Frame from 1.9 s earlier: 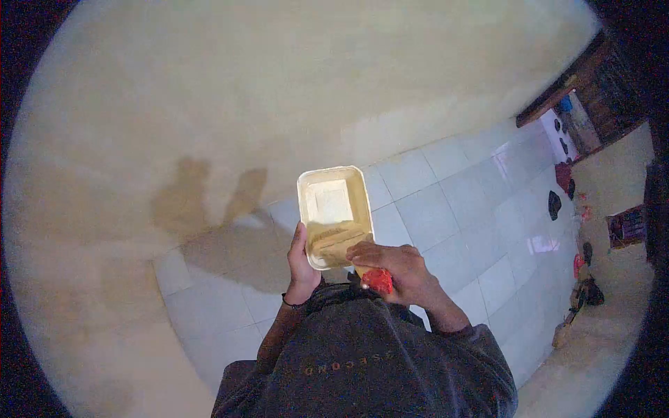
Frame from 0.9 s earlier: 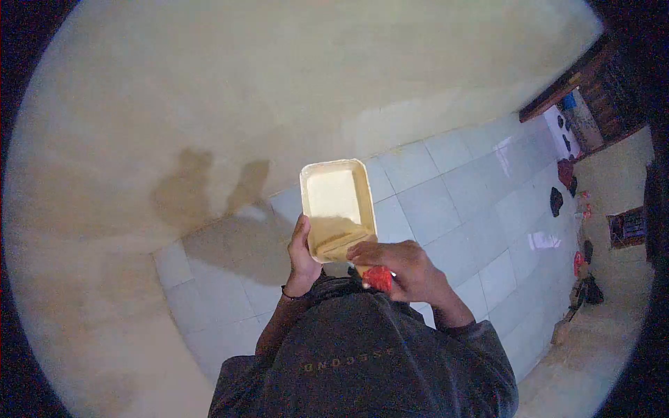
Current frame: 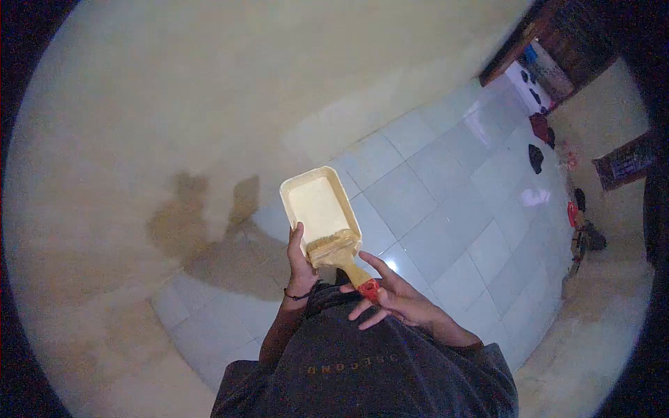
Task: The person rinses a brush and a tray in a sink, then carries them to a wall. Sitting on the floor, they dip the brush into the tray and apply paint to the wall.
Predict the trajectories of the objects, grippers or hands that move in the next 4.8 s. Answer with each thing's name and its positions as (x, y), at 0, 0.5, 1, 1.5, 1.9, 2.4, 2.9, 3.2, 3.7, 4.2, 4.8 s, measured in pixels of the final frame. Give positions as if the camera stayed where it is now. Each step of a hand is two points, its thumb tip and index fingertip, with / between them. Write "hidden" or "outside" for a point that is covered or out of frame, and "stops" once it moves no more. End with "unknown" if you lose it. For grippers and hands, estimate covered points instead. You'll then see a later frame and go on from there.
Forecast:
cream rectangular paint tray: (320, 212) (325, 212) (328, 225) (329, 254) (338, 272) (339, 270) (345, 273) (349, 261) (348, 262) (337, 258) (338, 258)
wide paintbrush with red handle tip: (341, 259) (341, 269) (336, 279) (336, 277) (336, 285) (343, 283) (346, 284) (344, 283) (346, 280) (345, 273) (350, 273)
left hand: (298, 225)/(308, 217) (301, 223)/(309, 212) (301, 234)/(313, 225) (303, 260)/(315, 244) (313, 280)/(323, 261) (317, 280)/(331, 265) (326, 284)/(332, 263) (331, 278)/(330, 258) (334, 278)/(334, 261) (319, 272)/(328, 259) (325, 275)/(327, 257)
right hand: (376, 290)/(362, 258) (364, 289)/(347, 279) (350, 311)/(342, 291) (348, 312)/(344, 285) (350, 320)/(347, 293) (362, 316)/(353, 289) (365, 315)/(358, 284) (368, 310)/(358, 282) (371, 301)/(359, 279) stops

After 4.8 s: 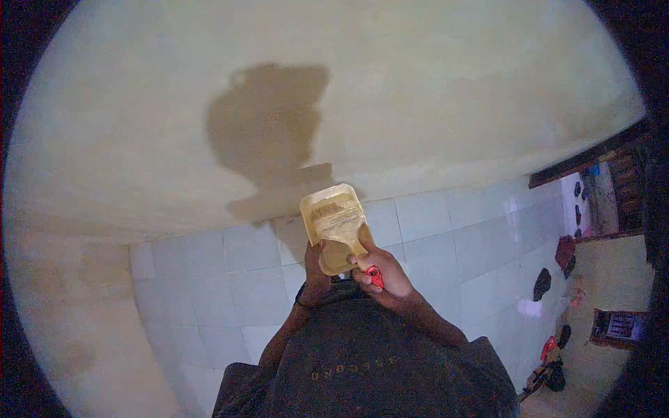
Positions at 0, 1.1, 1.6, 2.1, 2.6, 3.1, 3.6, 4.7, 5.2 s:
cream rectangular paint tray: (337, 229) (338, 228) (337, 230) (345, 238) (344, 241) (342, 239) (345, 235) (342, 243) (333, 242)
wide paintbrush with red handle tip: (344, 231) (341, 236) (341, 237) (349, 245) (347, 248) (344, 245) (346, 241) (343, 247) (332, 247)
left hand: (322, 241)/(326, 228) (321, 245)/(325, 239) (326, 247)/(323, 241) (335, 254)/(328, 244) (334, 256)/(330, 244) (330, 249)/(328, 236) (335, 246)/(330, 235) (333, 252)/(338, 247) (323, 250)/(328, 244)
right hand: (362, 257)/(351, 240) (389, 307)/(389, 302) (386, 331)/(383, 330) (345, 280)/(345, 279) (347, 281)/(348, 280) (360, 315)/(360, 314) (360, 218)/(354, 218) (360, 224)/(357, 225) (358, 226)/(359, 226)

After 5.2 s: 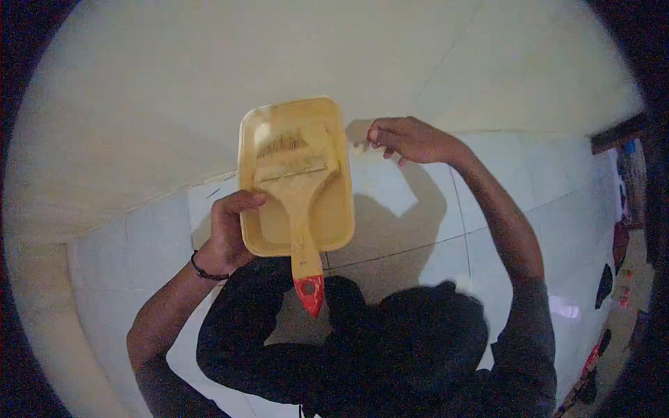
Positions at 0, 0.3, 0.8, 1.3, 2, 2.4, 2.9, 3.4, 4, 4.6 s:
cream rectangular paint tray: (296, 177) hidden hidden hidden (28, 197) (146, 118) (191, 157) (194, 176) (168, 182) (168, 182)
wide paintbrush with red handle tip: (295, 190) (244, 242) (200, 230) (140, 167) (191, 163) (235, 144) (242, 159) (240, 164) (238, 162) (242, 166)
left hand: (257, 196)/(285, 184) (192, 240)/(241, 215) (146, 256)/(204, 218) (164, 180)/(196, 166) (195, 193)/(209, 177) (237, 183)/(250, 175) (252, 191)/(255, 175) (237, 190)/(238, 186) stops
right hand: (374, 134)/(374, 143) (392, 157)/(390, 139) outside/(215, 405) (192, 259)/(161, 218) (213, 195)/(201, 180) (253, 178)/(242, 164) (259, 185)/(252, 175) (255, 191)/(249, 178) (253, 190)/(244, 176) (256, 195)/(248, 181)

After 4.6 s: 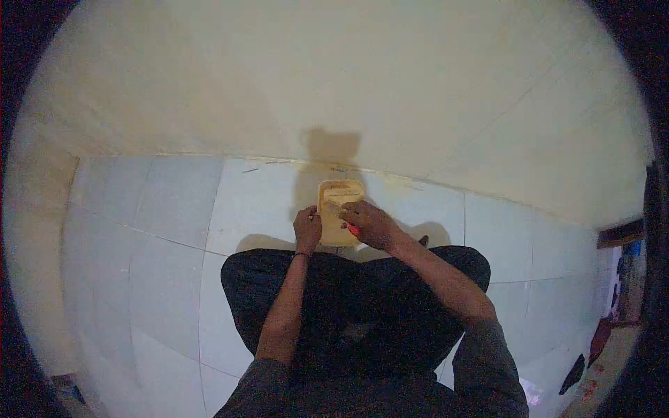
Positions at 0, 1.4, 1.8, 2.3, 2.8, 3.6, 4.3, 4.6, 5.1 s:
wide paintbrush with red handle tip: (342, 204) (343, 205) (343, 207) (344, 205) (345, 204) (329, 213) (305, 159) (266, 114) (222, 40)
left hand: (316, 213)/(316, 208) (318, 214)/(315, 208) (318, 213)/(316, 208) (319, 213)/(317, 209) (318, 214)/(317, 209) (299, 215)/(298, 211) (294, 217)/(292, 213) (281, 212)/(277, 210) (283, 212)/(276, 209)
right hand: (345, 228)/(343, 216) (347, 232)/(343, 219) (345, 236)/(342, 223) (347, 233)/(344, 220) (350, 230)/(346, 216) (336, 237)/(335, 226) (315, 161)/(317, 154) (268, 108)/(275, 103) (210, 32)/(217, 24)

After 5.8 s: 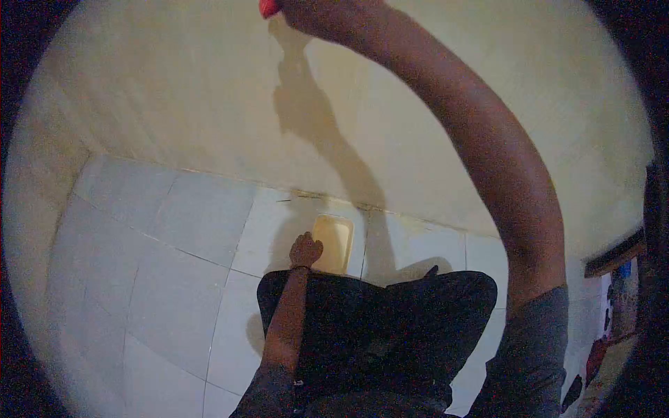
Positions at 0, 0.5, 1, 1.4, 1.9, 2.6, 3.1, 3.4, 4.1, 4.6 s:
wide paintbrush with red handle tip: (292, 31) (295, 96) (300, 190) (295, 129) outside (316, 177) (299, 197) (302, 146) (348, 50) (336, 177)
left hand: (319, 242)/(307, 236) (310, 241)/(301, 239) (297, 245)/(290, 238) (311, 244)/(306, 238) (313, 246)/(306, 241) (312, 242)/(305, 238) (312, 247)/(307, 242) (311, 240)/(304, 237) (307, 247)/(304, 244) (306, 244)/(304, 241)
right hand: (273, 2)/outside (285, 148)/(283, 135) (289, 217)/(286, 211) (302, 147)/(288, 140) outside (309, 218)/(309, 206) (295, 224)/(291, 217) (307, 176)/(298, 165) (362, 52)/(356, 43) (330, 223)/(326, 210)

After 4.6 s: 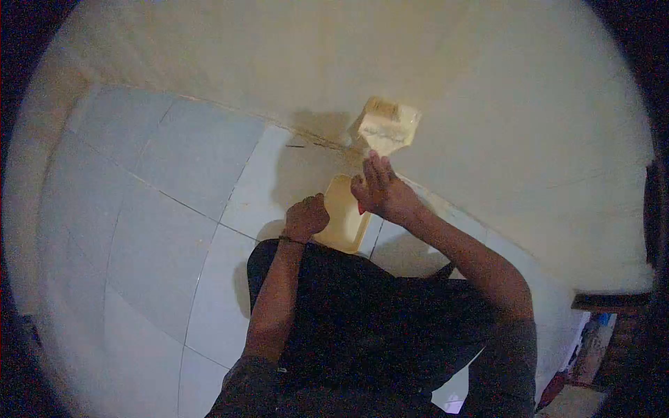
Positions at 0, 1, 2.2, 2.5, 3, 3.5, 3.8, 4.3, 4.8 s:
wide paintbrush with red handle tip: (385, 136) (363, 110) (376, 157) (358, 172) (445, 125) hidden (520, 114) (417, 187) (459, 208)
right hand: (362, 197)/(361, 179) (351, 160)/(341, 139) (349, 202)/(349, 190) (346, 198)/(339, 186) (433, 179)/(426, 163) unknown

